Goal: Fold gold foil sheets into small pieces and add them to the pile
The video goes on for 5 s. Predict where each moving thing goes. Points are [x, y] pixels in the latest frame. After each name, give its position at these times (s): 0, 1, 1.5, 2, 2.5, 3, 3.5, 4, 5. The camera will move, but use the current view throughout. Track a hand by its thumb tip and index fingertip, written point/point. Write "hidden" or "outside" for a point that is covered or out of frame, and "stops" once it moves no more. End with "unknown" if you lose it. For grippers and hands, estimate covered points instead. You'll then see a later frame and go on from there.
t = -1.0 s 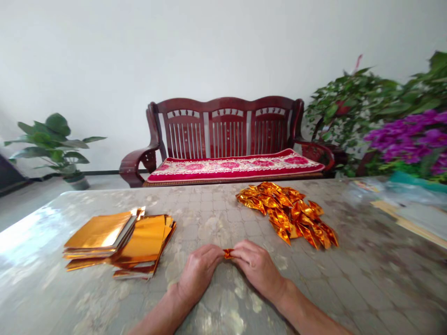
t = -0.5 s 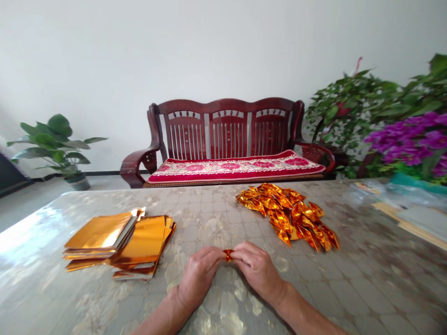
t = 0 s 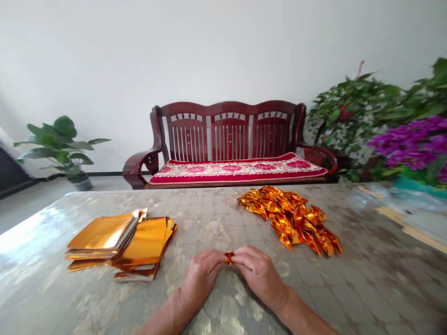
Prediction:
left hand: [225, 261]/[231, 264] [223, 262]/[228, 266] [221, 258]/[223, 258] [221, 261]/[223, 259] [221, 258]/[226, 257] stops
right hand: [235, 262]/[229, 262] [236, 261]/[227, 262] [238, 258]/[233, 258] [239, 259]/[233, 258] [238, 259]/[231, 261] [242, 258]/[233, 248] [238, 259]/[228, 253] stops

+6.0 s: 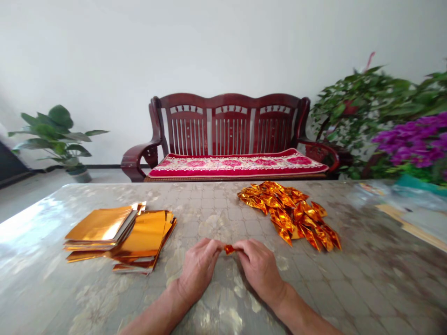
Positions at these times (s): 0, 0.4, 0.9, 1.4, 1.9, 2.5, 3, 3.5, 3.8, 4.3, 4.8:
small folded gold foil piece: [228, 248] [227, 250] [228, 254] [228, 252] [228, 254] [228, 257] [227, 259] [226, 255] stops
left hand: [219, 249]/[227, 250] [219, 249]/[223, 253] [220, 253]/[225, 257] [220, 252]/[224, 254] [220, 253]/[224, 255] [219, 254]/[223, 255] [223, 258]/[227, 261] [222, 250]/[226, 257] stops
right hand: [239, 248]/[234, 251] [237, 249]/[232, 256] [235, 252]/[231, 259] [236, 252]/[230, 256] [236, 254]/[231, 259] [235, 256]/[231, 264] [234, 257]/[229, 266] [236, 253]/[230, 259] [237, 252]/[231, 259] [236, 252]/[230, 259] [239, 251]/[231, 256]

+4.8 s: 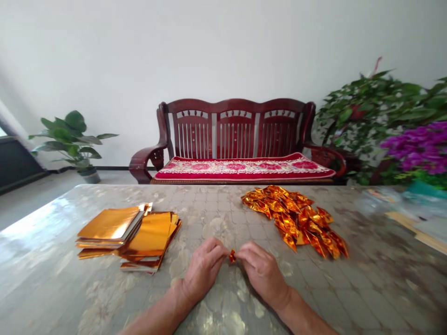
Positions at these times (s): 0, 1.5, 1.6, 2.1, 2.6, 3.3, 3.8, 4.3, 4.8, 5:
small folded gold foil piece: [232, 256] [232, 256] [232, 256] [233, 256] [233, 256] [233, 256] [232, 257] [229, 246] [226, 250] [227, 252]
left hand: [225, 253]/[231, 258] [228, 257]/[231, 263] [229, 257]/[232, 263] [230, 257]/[232, 265] [231, 258]/[233, 266] [231, 258]/[231, 266] [229, 258]/[230, 266] [218, 254]/[219, 235] [223, 250]/[226, 249] [223, 250]/[226, 254]
right hand: [242, 254]/[234, 258] [236, 258]/[236, 266] [236, 258]/[237, 268] [237, 257]/[235, 263] [236, 257]/[233, 262] [237, 257]/[233, 262] [236, 258]/[232, 263] [238, 255]/[230, 251] [234, 261]/[227, 256] [234, 259]/[228, 258]

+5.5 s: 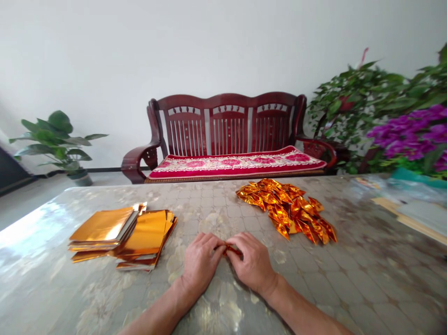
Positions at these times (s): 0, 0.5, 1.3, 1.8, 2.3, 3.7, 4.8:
left hand: [224, 245]/[224, 249] [224, 244]/[224, 250] [222, 245]/[224, 250] [223, 245]/[223, 251] [220, 248]/[226, 253] [216, 240]/[219, 243] [214, 245]/[222, 239]
right hand: [229, 248]/[227, 245] [229, 244]/[229, 249] [234, 244]/[233, 250] [233, 245]/[232, 250] [232, 245]/[231, 251] [234, 248]/[234, 243] [241, 244]/[237, 248]

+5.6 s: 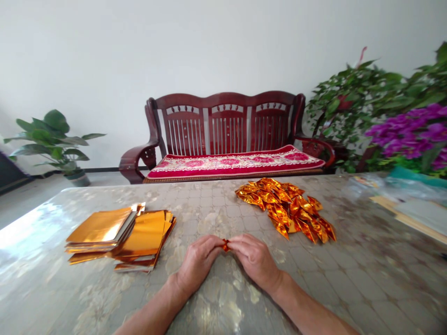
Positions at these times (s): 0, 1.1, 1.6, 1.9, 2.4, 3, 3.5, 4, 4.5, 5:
left hand: [221, 246]/[226, 246] [222, 243]/[219, 240] [222, 247]/[221, 240] [222, 250]/[223, 243] [223, 250]/[224, 241] [218, 239]/[216, 233] [211, 246]/[215, 238] [214, 246]/[220, 249] [213, 245]/[219, 248] [217, 246]/[226, 247]

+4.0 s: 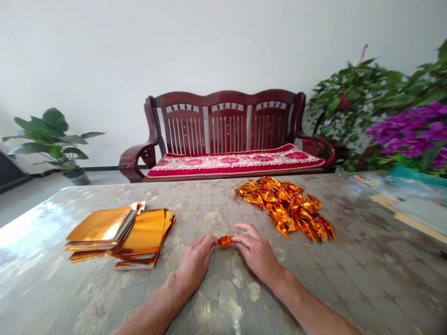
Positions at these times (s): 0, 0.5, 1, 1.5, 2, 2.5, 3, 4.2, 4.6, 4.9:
small folded gold foil piece: [225, 241] [224, 240] [225, 242] [226, 242] [226, 247] [226, 252] [226, 258] [223, 245] [221, 250] [224, 253]
left hand: [214, 244]/[219, 248] [213, 243]/[219, 247] [217, 244]/[226, 245] [219, 245]/[225, 246] [220, 248]/[226, 251] [221, 254]/[225, 260] [221, 258]/[224, 267] [222, 234]/[222, 240] [224, 238]/[219, 241] [227, 240]/[220, 243]
right hand: [240, 240]/[231, 241] [239, 240]/[230, 239] [233, 244]/[227, 244] [233, 246]/[226, 245] [231, 249]/[225, 249] [230, 255]/[224, 258] [230, 258]/[225, 264] [240, 241]/[228, 243] [232, 244]/[226, 244] [232, 244]/[228, 246]

